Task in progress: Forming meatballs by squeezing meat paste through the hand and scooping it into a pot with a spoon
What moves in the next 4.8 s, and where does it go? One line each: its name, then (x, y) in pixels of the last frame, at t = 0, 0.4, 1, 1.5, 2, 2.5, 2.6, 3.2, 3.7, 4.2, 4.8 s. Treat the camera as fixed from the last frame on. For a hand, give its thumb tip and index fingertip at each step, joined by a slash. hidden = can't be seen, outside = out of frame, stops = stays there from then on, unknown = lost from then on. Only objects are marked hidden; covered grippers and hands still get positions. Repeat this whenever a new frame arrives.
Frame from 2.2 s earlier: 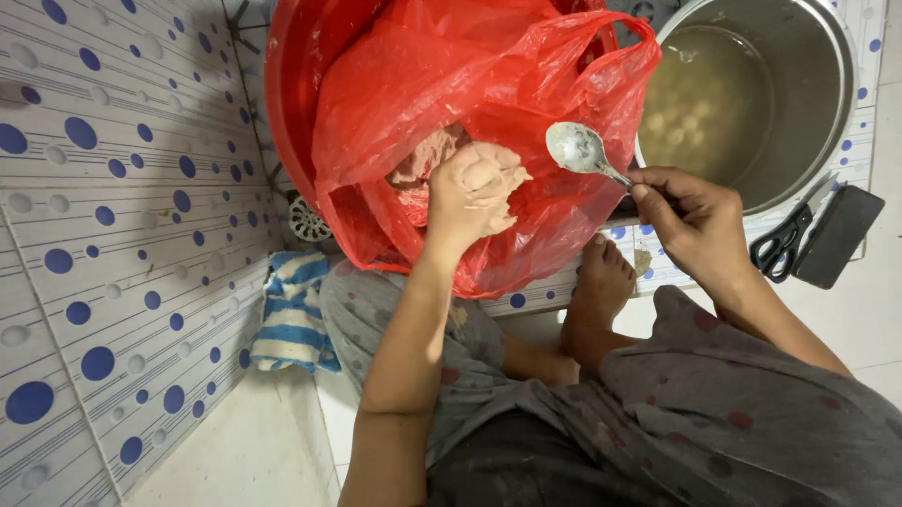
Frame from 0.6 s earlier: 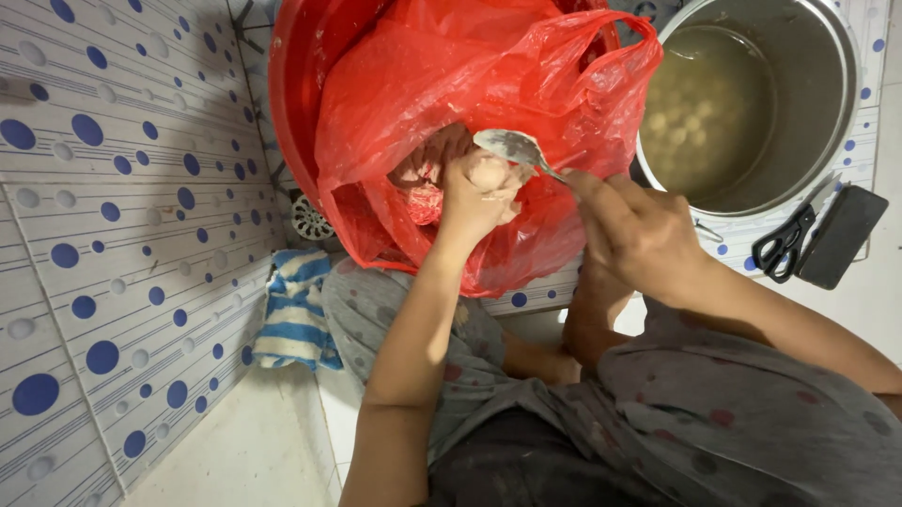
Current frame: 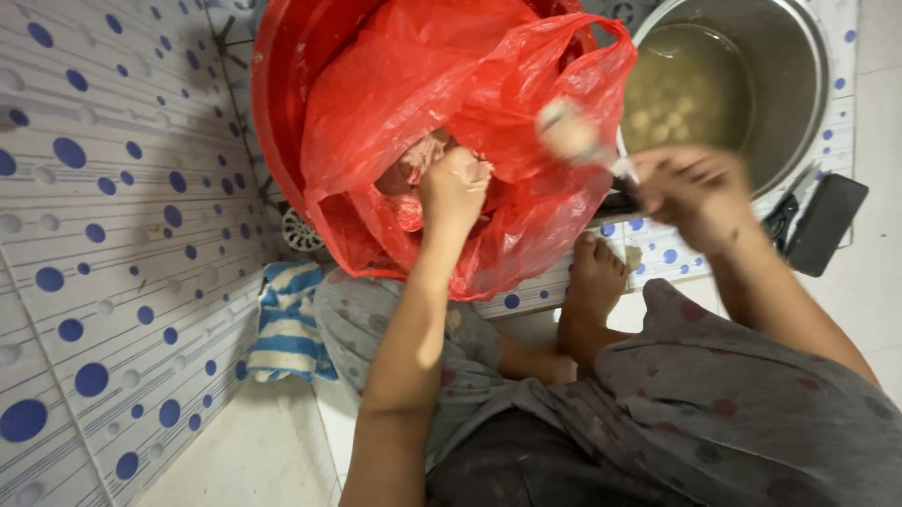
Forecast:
metal spoon: (589, 148) (682, 127) (538, 196) (531, 216) (680, 292) (749, 122) (767, 77) (652, 115) (647, 117) (544, 156) (517, 192)
handful of pink meat paste: (469, 173) (461, 175) (465, 186) (461, 171) (451, 174) (459, 178) (472, 179) (479, 186) (472, 192) (480, 187) (467, 195)
pink meatball: (569, 137) (661, 123) hidden hidden hidden hidden hidden hidden hidden hidden hidden
left hand: (483, 164)/(469, 183) (481, 158)/(455, 187) (422, 145)/(449, 168) (498, 157)/(479, 154) (462, 154)/(474, 151) (508, 174)/(485, 187) (491, 179)/(481, 180) (516, 194)/(500, 171) (505, 183)/(489, 194) (515, 193)/(498, 169) (484, 187)/(480, 178)
right hand: (640, 181)/(630, 168) (700, 145)/(694, 139) (581, 214)/(568, 207) (570, 226)/(557, 221) (755, 290)/(717, 278) outside (758, 158)/(761, 133) (683, 158)/(669, 151) (682, 161)/(670, 152) (607, 198)/(586, 176) (557, 208)/(542, 205)

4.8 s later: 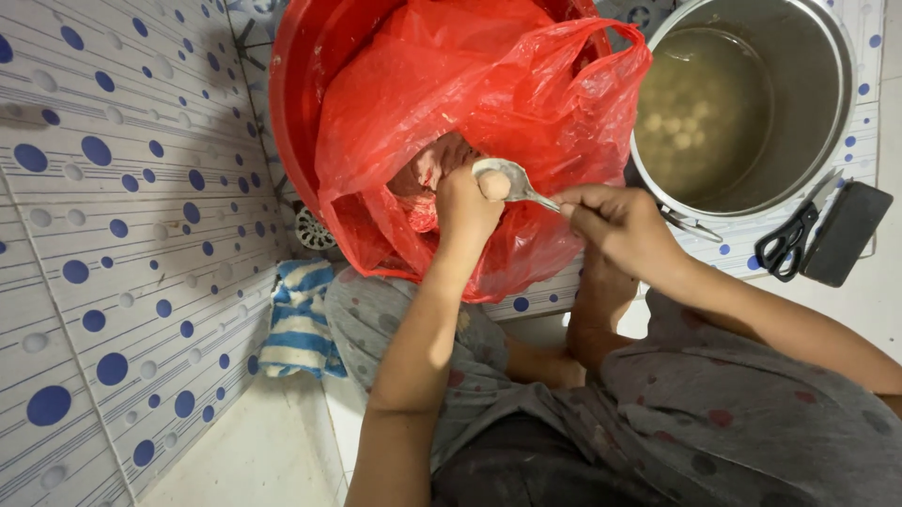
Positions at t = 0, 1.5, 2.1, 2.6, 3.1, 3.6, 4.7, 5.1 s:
metal spoon: (526, 192) (549, 202) (529, 250) (530, 249) (530, 245) (529, 245) (524, 164) (527, 191)
handful of pink meat paste: (476, 194) (495, 164) (472, 174) (475, 188) (478, 180) (475, 181) (492, 192) (479, 196)
pink meatball: hidden hidden hidden (468, 185) (473, 179) hidden (483, 184) (495, 186)
left hand: (494, 187)/(489, 178) (543, 179)/(533, 171) (509, 181)/(473, 167) (509, 173)/(501, 174) (503, 178)/(498, 171) (514, 172)/(504, 167) (516, 204)/(510, 187) (499, 186)/(493, 188)
right hand: (565, 209)/(551, 205) (573, 208)/(563, 210) (562, 256)/(557, 259) (567, 254)/(559, 257) (565, 251)/(554, 250) (565, 250)/(557, 252) (595, 195)/(564, 190) (561, 208)/(549, 209)

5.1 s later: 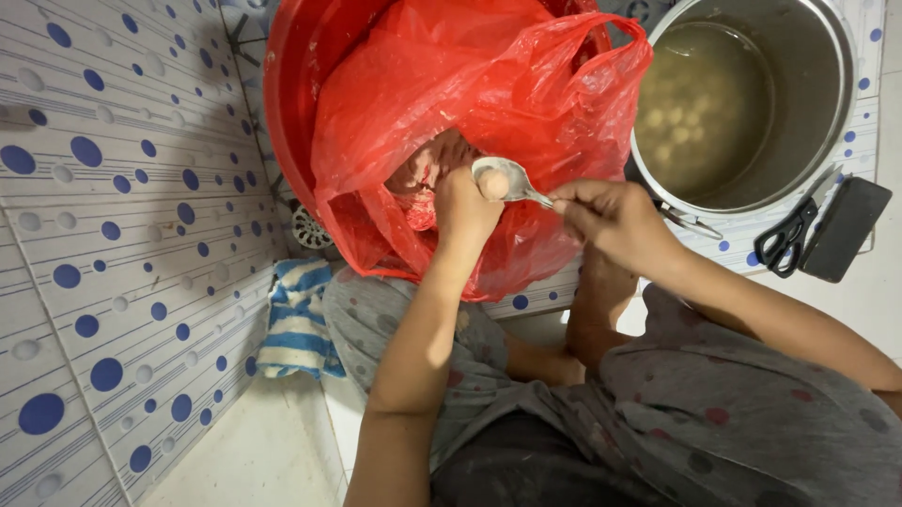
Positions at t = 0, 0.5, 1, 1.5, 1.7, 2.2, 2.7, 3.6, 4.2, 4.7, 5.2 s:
metal spoon: (524, 190) (710, 101) (735, 59) (554, 213) (540, 204) (500, 200) (592, 159) (594, 164) (590, 165) (552, 160) (527, 191)
handful of pink meat paste: (475, 194) (469, 172) (470, 177) (511, 183) (490, 175) (465, 175) (495, 182) (498, 192) (493, 198) (500, 190) (482, 197)
pink meatball: (492, 184) (687, 88) hidden hidden hidden hidden hidden hidden hidden hidden hidden
pink meatball: hidden hidden hidden hidden hidden hidden (496, 179) (495, 183) (486, 195) (494, 186) (497, 187)
left hand: (496, 184)/(490, 186) (484, 162)/(461, 187) (501, 159)/(457, 179) (551, 187)/(552, 176) (520, 171)/(523, 179) (449, 140)/(467, 162) (534, 187)/(515, 175) (522, 191)/(509, 203) (526, 199)/(504, 207) (540, 202)/(520, 175) (500, 191)/(501, 188)
right hand: (558, 207)/(547, 208) (729, 130)/(724, 123) (751, 103)/(747, 90) (572, 212)/(563, 214) (573, 209)/(561, 206) (565, 223)/(532, 207) (632, 190)/(623, 178) (632, 198)/(624, 183) (631, 198)/(622, 183) (620, 198)/(591, 179) (567, 206)/(553, 201)

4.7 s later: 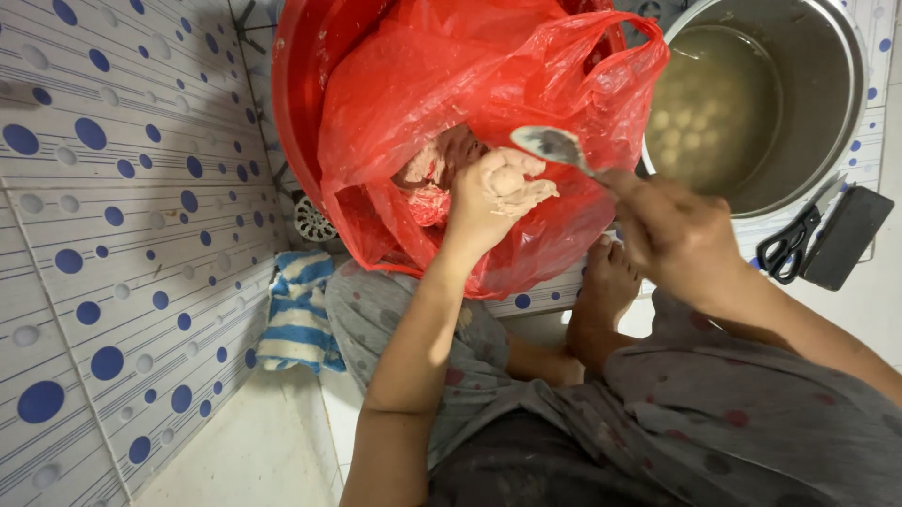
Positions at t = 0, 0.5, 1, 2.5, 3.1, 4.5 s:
metal spoon: (568, 155) (540, 186) (730, 96) (720, 126) (738, 130) (712, 129)
handful of pink meat paste: (512, 184) (490, 192) (474, 166) (428, 150) (422, 156) (461, 177)
pink meatball: (506, 180) (508, 182) (710, 80) hidden hidden hidden
left hand: (552, 198)/(533, 170) (509, 186)/(510, 184) (481, 165)/(478, 174) (418, 166)/(418, 156) (423, 193)/(391, 148) (467, 154)/(451, 154)
right hand: (635, 196)/(608, 176) (580, 203)/(566, 197) (759, 123)/(750, 120) (741, 145)/(732, 142) (768, 156)/(760, 141) (748, 162)/(744, 150)

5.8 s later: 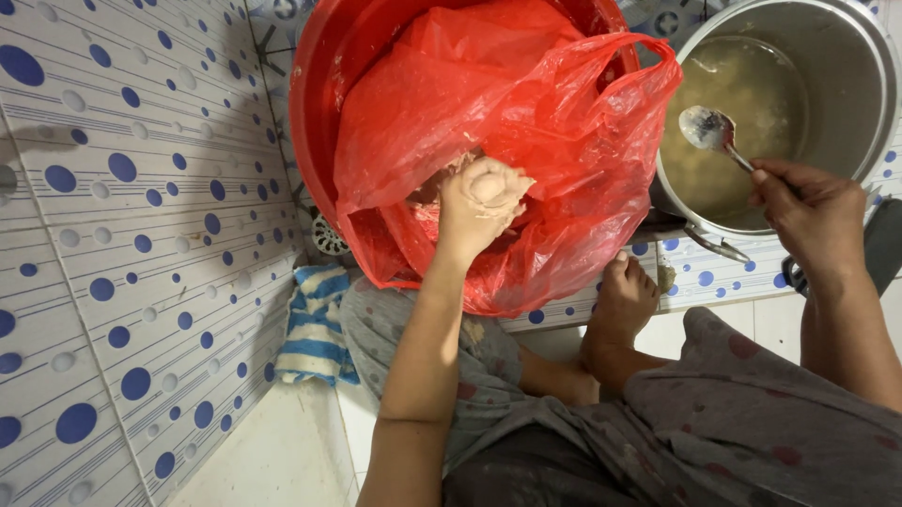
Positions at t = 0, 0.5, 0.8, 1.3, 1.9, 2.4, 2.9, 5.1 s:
metal spoon: (722, 141) (721, 142) (719, 141) (711, 144) (691, 148) (546, 174) (573, 204) hidden
handful of pink meat paste: (492, 189) (500, 178) (498, 179) (507, 178) (507, 181) (509, 192) (498, 193) (461, 185)
pink meatball: (488, 186) (492, 181) (496, 177) (502, 178) (503, 183) (504, 186) (542, 196) hidden
left hand: (525, 198)/(510, 178) (535, 191)/(519, 166) (534, 170)/(503, 194) (549, 185)/(528, 176) (545, 187)/(539, 153) (537, 193)/(520, 199) (531, 191)/(519, 191) (452, 183)/(435, 168)
right hand: (758, 171)/(751, 163) (758, 173)/(750, 163) (757, 173)/(752, 166) (752, 178)/(745, 170) (736, 187)/(732, 175) (611, 212)/(586, 205) (628, 220)/(615, 209) (860, 239)/(872, 234)

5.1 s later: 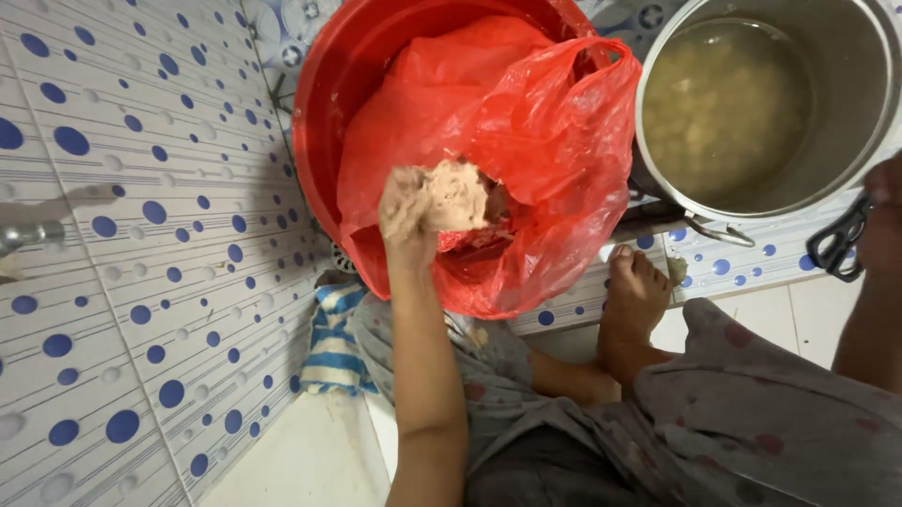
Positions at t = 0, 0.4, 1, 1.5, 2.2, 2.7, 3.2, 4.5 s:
metal spoon: hidden (851, 67) (461, 131) (443, 92) (555, 118) (570, 162) (574, 158) (572, 154)
handful of pink meat paste: (443, 197) (468, 205) (488, 200) (473, 203) (466, 192) (467, 196) (472, 194) (480, 185)
left hand: (434, 196)/(416, 184) (467, 187)/(449, 181) (510, 211)/(494, 185) (495, 201)/(483, 190) (479, 175)/(469, 183) (484, 193)/(480, 210) (513, 183)/(483, 204) (511, 172)/(488, 193)
right hand: (885, 210)/(895, 203) (858, 144)/(849, 175) (536, 113)/(514, 121) (493, 99)/(489, 98) (608, 137)/(598, 128) (644, 188)/(611, 172) (642, 185)/(613, 166) (638, 181)/(613, 168)

